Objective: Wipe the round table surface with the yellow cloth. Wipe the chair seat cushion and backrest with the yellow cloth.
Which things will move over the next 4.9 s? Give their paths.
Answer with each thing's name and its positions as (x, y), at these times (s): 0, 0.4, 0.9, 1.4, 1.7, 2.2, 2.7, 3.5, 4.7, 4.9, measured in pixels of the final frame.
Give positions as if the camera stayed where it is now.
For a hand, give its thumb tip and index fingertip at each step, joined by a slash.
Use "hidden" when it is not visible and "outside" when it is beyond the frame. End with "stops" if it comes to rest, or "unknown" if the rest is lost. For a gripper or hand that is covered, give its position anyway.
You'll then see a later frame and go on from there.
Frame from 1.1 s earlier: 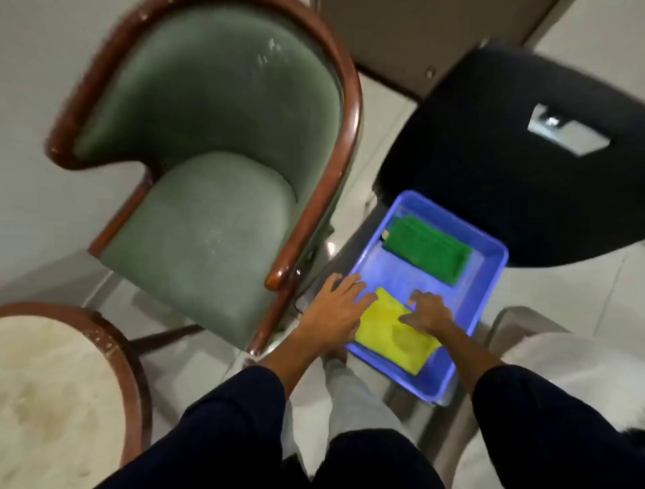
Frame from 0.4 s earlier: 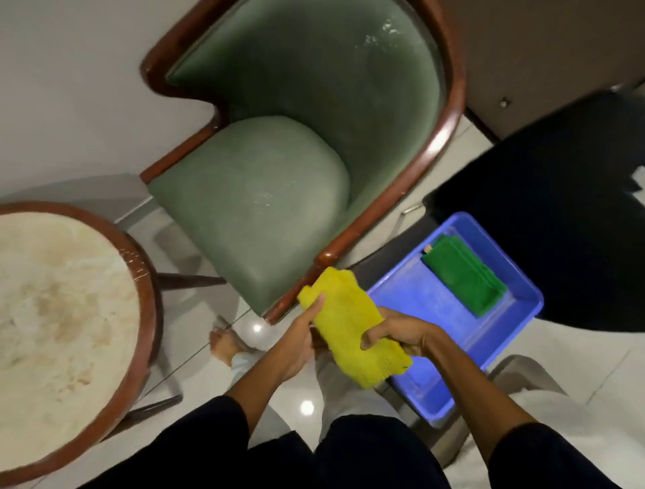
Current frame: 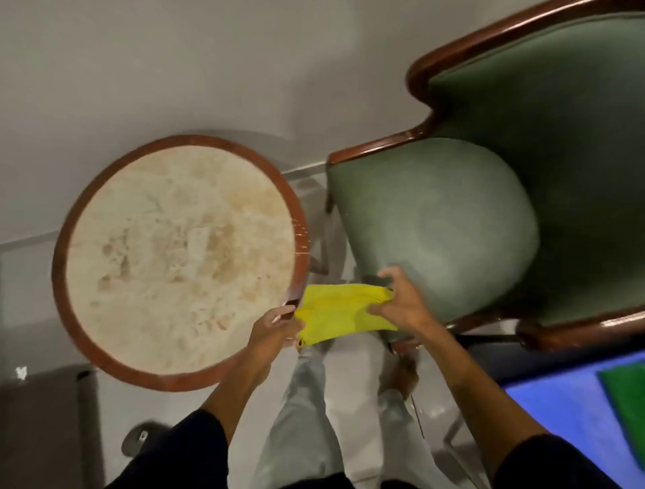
yellow cloth: (343, 311) (278, 269) (251, 212) (278, 281) (338, 261) (417, 218) (449, 247) (473, 274) (601, 230) outside
left hand: (300, 322)/(293, 309) (211, 251)/(205, 243) (195, 232)/(196, 222) (261, 269)/(250, 261) (315, 255)/(303, 254) (312, 206)/(300, 194) (310, 207)/(302, 198) (305, 206)/(295, 203) (594, 215)/(582, 196) outside
right hand: (359, 306)/(369, 272) (276, 248)/(310, 235) (232, 213)/(237, 191) (278, 288)/(310, 277) (347, 267)/(361, 254) (384, 198)/(413, 192) (423, 223)/(449, 227) (448, 262)/(475, 256) (603, 266)/outside outside

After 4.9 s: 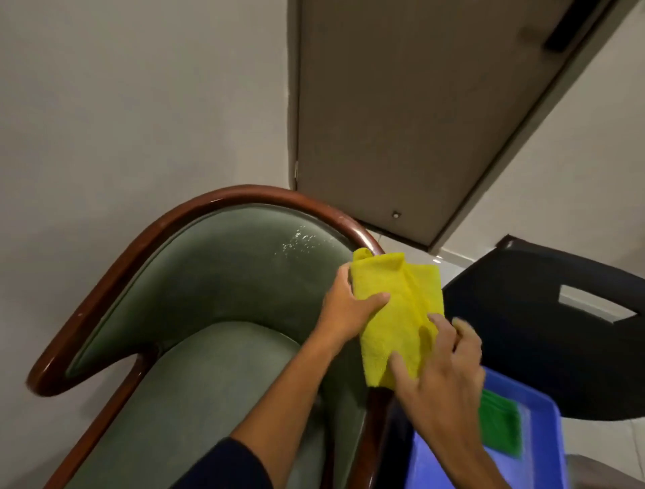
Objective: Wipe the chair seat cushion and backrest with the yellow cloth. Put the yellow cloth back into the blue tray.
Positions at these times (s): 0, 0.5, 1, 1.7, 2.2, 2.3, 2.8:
yellow cloth: (398, 315) (379, 253) (244, 228) (374, 317) (303, 456) (356, 442) outside
left hand: (389, 295)/(369, 269) (189, 256)/(176, 223) (163, 265)/(154, 227) (181, 291)/(174, 257) (295, 422)/(271, 396) (373, 443)/(360, 409) outside
right hand: (393, 354)/(423, 315) (349, 234)/(365, 205) (221, 255)/(204, 231) (353, 330)/(354, 289) (297, 479)/(319, 396) (431, 424)/(404, 402) outside

